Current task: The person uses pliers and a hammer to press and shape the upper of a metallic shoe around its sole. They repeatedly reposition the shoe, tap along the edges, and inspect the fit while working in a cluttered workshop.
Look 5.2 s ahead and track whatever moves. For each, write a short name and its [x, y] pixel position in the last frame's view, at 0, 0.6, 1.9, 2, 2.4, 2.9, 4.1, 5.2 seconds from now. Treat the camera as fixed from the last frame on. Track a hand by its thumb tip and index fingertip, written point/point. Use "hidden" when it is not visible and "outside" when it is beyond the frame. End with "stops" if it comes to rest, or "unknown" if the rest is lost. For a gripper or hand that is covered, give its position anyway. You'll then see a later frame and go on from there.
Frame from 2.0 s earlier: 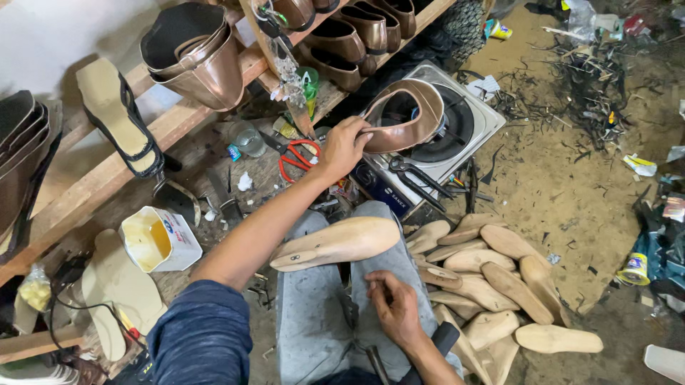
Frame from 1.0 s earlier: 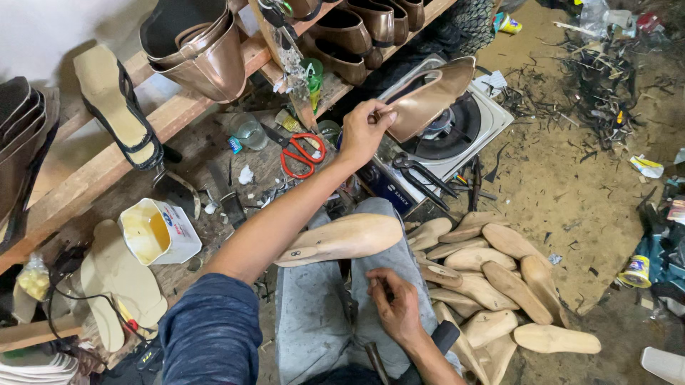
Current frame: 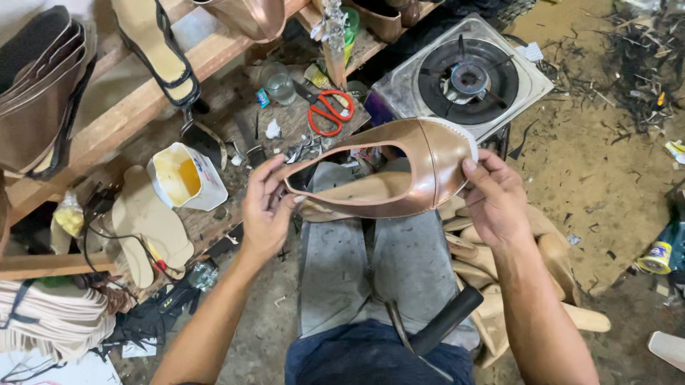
metallic bronze shoe upper: [385, 169] [373, 196] [396, 207] [397, 207] [396, 205] [399, 207] [394, 211] [362, 180]
wooden shoe last: [359, 195] [359, 195] [395, 217] [396, 213] [396, 214] [398, 216] [384, 224] [336, 167]
left hand: [299, 192]/[292, 165] [296, 218]/[295, 202] [331, 232]/[329, 210] [334, 229]/[332, 208] [334, 233]/[333, 213] [338, 234]/[338, 213] [325, 241]/[326, 221] [393, 198]/[402, 167]
right hand: [470, 161]/[466, 153] [436, 182]/[442, 188] [467, 198]/[464, 201] [469, 197]/[468, 200] [468, 197]/[468, 198] [468, 196]/[469, 196] [463, 201]/[464, 201] [454, 167]/[440, 180]

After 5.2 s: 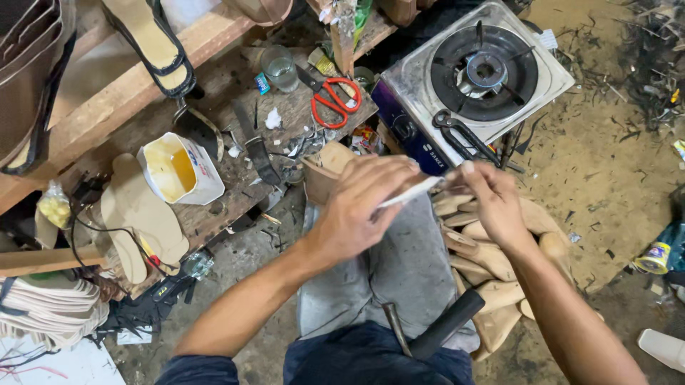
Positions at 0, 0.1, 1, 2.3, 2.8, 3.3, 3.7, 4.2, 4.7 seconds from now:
metallic bronze shoe upper: [369, 180] [376, 162] [375, 183] [420, 208] [403, 151] [396, 161] [378, 143] [398, 169] [400, 178]
wooden shoe last: [340, 163] [378, 164] [376, 185] [417, 213] [400, 161] [394, 171] [378, 147] [393, 179] [394, 189]
black lasting pliers: [462, 137] [462, 137] [497, 226] [528, 261] [437, 166] [430, 153] outside [431, 211] [427, 193]
left hand: [404, 203]/[417, 172] [384, 173]/[383, 138] [381, 190]/[377, 155] [432, 222]/[448, 192] [399, 157]/[412, 116] [393, 148]/[407, 108] [375, 120]/[374, 82] [396, 169]/[404, 137] [398, 182]/[417, 151]
right hand: [466, 167]/[449, 180] [460, 144]/[461, 142] [474, 229]/[476, 211] [475, 246]/[497, 260] [429, 192]/[439, 189] [451, 192]/[451, 178] [471, 376]/[443, 377] [421, 233]/[417, 206] [420, 217]/[438, 208]

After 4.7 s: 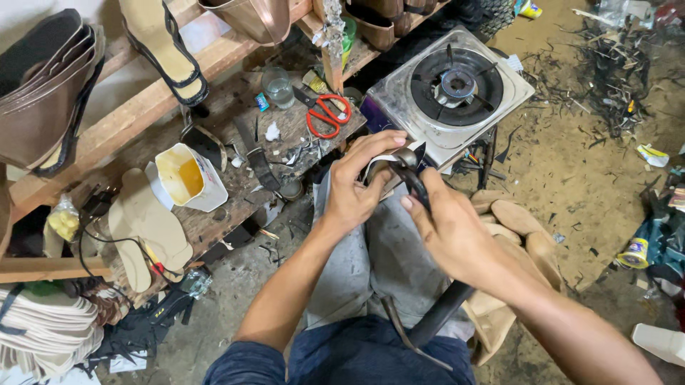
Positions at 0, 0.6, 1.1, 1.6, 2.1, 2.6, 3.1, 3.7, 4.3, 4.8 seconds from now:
metallic bronze shoe upper: [387, 167] [384, 166] [381, 180] [378, 227] [379, 240] [378, 239] [377, 239] [375, 246] [410, 206] [357, 173]
wooden shoe last: [383, 176] [378, 177] [375, 189] [378, 231] [380, 243] [378, 242] [377, 242] [376, 248] [438, 212] [359, 159]
black lasting pliers: [412, 180] [403, 182] [396, 194] [431, 225] [389, 196] [389, 196] [383, 204] [376, 340] [365, 314] [365, 314]
left hand: [387, 172]/[400, 140] [385, 170]/[394, 139] [382, 159]/[396, 142] [377, 177]/[368, 146] [385, 217]/[382, 180] [385, 216]/[382, 185] [380, 211]/[380, 179] [380, 228]/[374, 194] [363, 198]/[330, 157] [333, 161]/[340, 150]
right hand: [408, 201]/[423, 193] [395, 202]/[409, 197] [390, 205]/[405, 197] [420, 223]/[420, 224] [392, 212]/[402, 203] [394, 218]/[406, 213] [396, 217]/[405, 211] [391, 336]/[382, 319] [448, 254]/[442, 224] [439, 224]/[434, 197]

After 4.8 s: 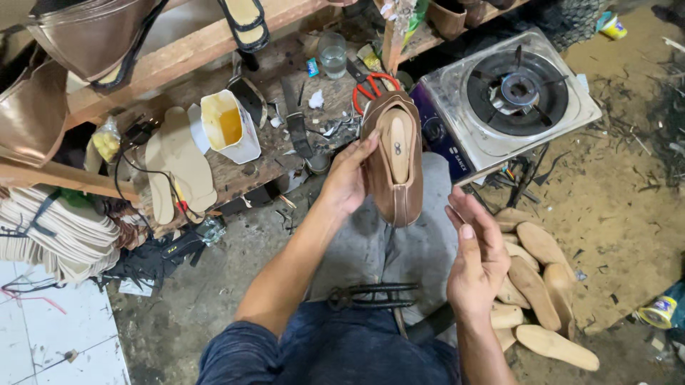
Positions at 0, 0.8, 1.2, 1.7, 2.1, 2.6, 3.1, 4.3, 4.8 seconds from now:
metallic bronze shoe upper: [392, 158] [394, 151] [397, 286] [404, 301] [400, 305] [390, 247] [397, 172] [399, 173] [401, 178]
wooden shoe last: [397, 145] [398, 178] [393, 316] [394, 337] [394, 330] [403, 277] [396, 175] [401, 180] [416, 182]
black lasting pliers: [371, 296] [371, 296] hidden hidden hidden hidden [369, 297] [445, 185] [456, 200]
left hand: [371, 141]/[379, 132] [377, 169]/[371, 133] [374, 298]/[374, 247] [368, 266]/[368, 274] [373, 259]/[389, 259] [364, 230]/[377, 222] [431, 187]/[422, 172] [411, 183]/[433, 152] [441, 170]/[441, 154]
right hand: [466, 227]/[468, 198] [448, 222]/[455, 193] [441, 254]/[436, 248] [447, 285]/[457, 281] [441, 273]/[445, 272] [426, 237]/[419, 227] [368, 319]/[373, 302] [439, 209]/[450, 201] [449, 229]/[455, 219]

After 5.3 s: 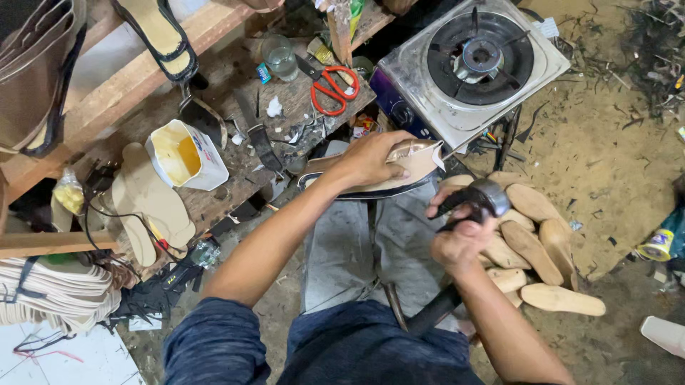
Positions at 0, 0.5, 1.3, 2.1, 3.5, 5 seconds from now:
metallic bronze shoe upper: [375, 171] [346, 127] [371, 179] [362, 161] [369, 157] [356, 177]
wooden shoe last: [391, 173] [350, 131] [360, 165] [357, 144] [368, 155] [367, 202]
black lasting pliers: [471, 203] [447, 205] [382, 250] [350, 202] [371, 243] [342, 294]
left hand: [406, 180]/[414, 142] [343, 144]/[301, 100] [342, 232]/[341, 206] [322, 189]/[318, 164] [333, 192]/[330, 155] [358, 215]/[349, 179]
right hand: [445, 200]/[438, 186] [435, 199]/[435, 208] [377, 261]/[373, 247] [351, 214]/[356, 202] [347, 215]/[356, 206] [381, 266]/[401, 217]

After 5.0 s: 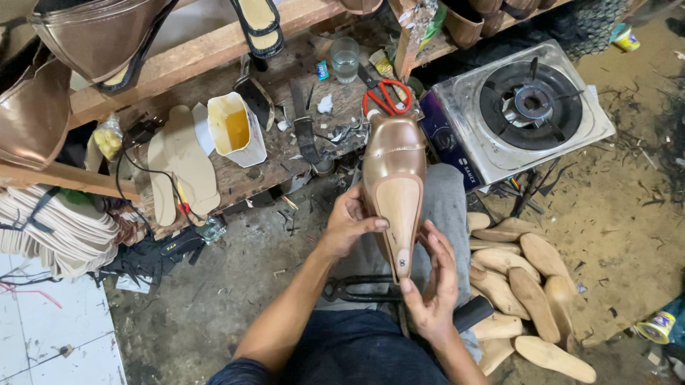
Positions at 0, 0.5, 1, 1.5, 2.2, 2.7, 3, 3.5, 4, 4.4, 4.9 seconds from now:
metallic bronze shoe upper: [394, 187] [518, 155] [590, 87] [587, 116] [487, 169] [373, 190] [361, 182] [384, 189] [403, 201] [451, 177] [429, 186]
wooden shoe last: [398, 214] [531, 156] [572, 98] [582, 115] [504, 170] [376, 217] [367, 207] [391, 214] [400, 207] [444, 190] [403, 180]
black lasting pliers: [362, 289] [362, 289] [362, 289] [362, 289] [362, 289] [362, 289] [365, 297] [433, 286] [438, 267] [552, 231] [556, 176]
left hand: [384, 224]/[382, 189] [385, 316]/[395, 306] [382, 252]/[392, 246] [373, 249]/[383, 243] [394, 213]/[409, 201] [331, 180]/[355, 162] [317, 174]/[340, 158] [340, 177]/[358, 157] [400, 157]/[423, 138] [464, 174]/[467, 142] [461, 180]/[471, 153]
right hand: [402, 278]/[433, 235] [513, 192]/[536, 170] [583, 110]/[568, 95] [618, 96]/[605, 96] [515, 206]/[525, 178] [376, 300]/[379, 276] [372, 295]/[380, 278] [390, 292]/[430, 259] [425, 268]/[432, 251] [499, 224]/[518, 230] [478, 184]/[508, 180]

